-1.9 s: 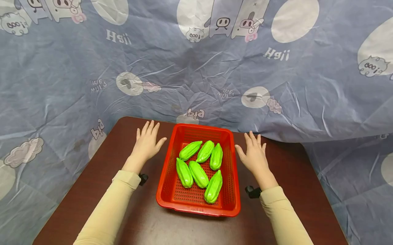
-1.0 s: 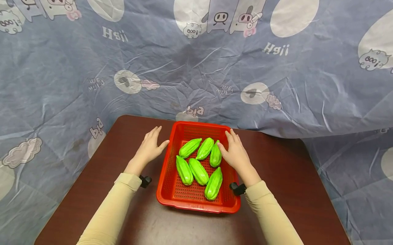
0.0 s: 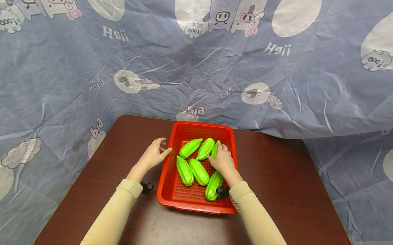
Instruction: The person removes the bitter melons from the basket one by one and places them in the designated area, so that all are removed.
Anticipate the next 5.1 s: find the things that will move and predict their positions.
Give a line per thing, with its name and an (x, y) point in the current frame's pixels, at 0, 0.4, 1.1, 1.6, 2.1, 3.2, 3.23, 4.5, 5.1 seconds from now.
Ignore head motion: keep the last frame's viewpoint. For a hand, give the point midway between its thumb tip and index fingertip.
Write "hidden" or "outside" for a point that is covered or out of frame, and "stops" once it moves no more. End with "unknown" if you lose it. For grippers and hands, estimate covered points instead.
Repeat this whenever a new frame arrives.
green bitter melon: (216, 153) (216, 153) (217, 152) (216, 154) (218, 150) (238, 139) (239, 139) (250, 160) (248, 162)
right hand: (218, 150) (218, 152) (217, 156) (218, 156) (221, 154) (243, 142) (244, 142) (256, 163) (255, 166)

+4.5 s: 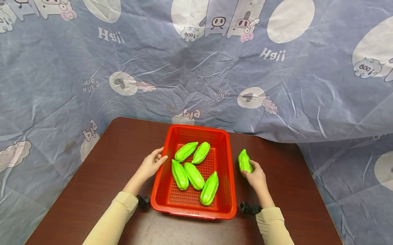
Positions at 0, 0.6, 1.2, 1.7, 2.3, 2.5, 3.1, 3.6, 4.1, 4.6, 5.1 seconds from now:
right hand: (252, 167) (250, 169) (253, 167) (249, 150) (225, 141) (218, 142) (209, 150) (209, 152) (207, 152) (209, 154) (213, 153)

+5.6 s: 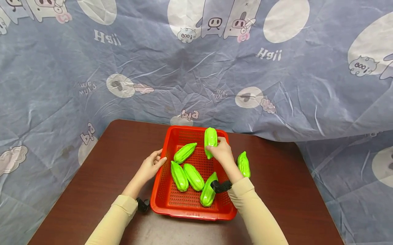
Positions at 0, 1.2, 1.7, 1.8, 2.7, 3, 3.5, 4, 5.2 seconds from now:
green bitter melon: (211, 142) (254, 154) (256, 161) (256, 163) (251, 164) stops
right hand: (217, 142) (260, 155) (264, 163) (264, 165) (259, 167) (259, 166) (260, 166) (262, 159) (213, 148)

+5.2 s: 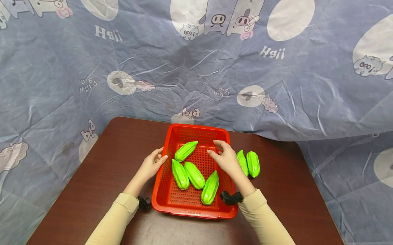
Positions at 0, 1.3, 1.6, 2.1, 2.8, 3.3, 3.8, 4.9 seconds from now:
green bitter melon: (195, 175) (195, 175) (194, 175) (194, 175) (194, 163) (199, 153) (216, 147) (256, 152)
right hand: (215, 146) (198, 170) (198, 172) (198, 174) (198, 161) (204, 152) (221, 146) (263, 152)

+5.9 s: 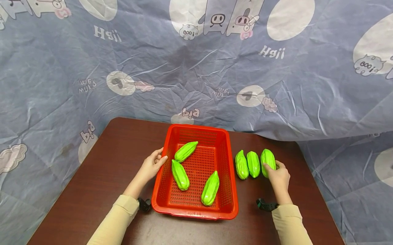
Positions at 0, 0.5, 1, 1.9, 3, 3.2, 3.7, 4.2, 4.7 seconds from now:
right hand: (276, 163) (274, 166) (273, 166) (272, 166) (272, 167) (273, 167) (277, 164) (260, 149) (237, 150)

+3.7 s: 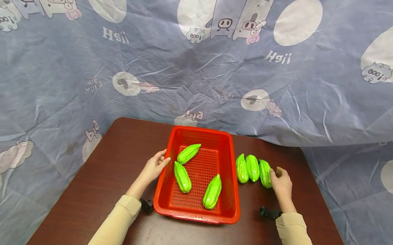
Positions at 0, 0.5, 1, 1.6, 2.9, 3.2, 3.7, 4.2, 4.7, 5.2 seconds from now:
green bitter melon: (212, 193) (212, 193) (212, 193) (212, 193) (212, 192) (212, 192) (212, 193) (212, 193) (212, 191) (210, 178)
right hand: (280, 169) (264, 154) (241, 154) (223, 167) (216, 180) (213, 185) (212, 189) (212, 191) (211, 188) (210, 172)

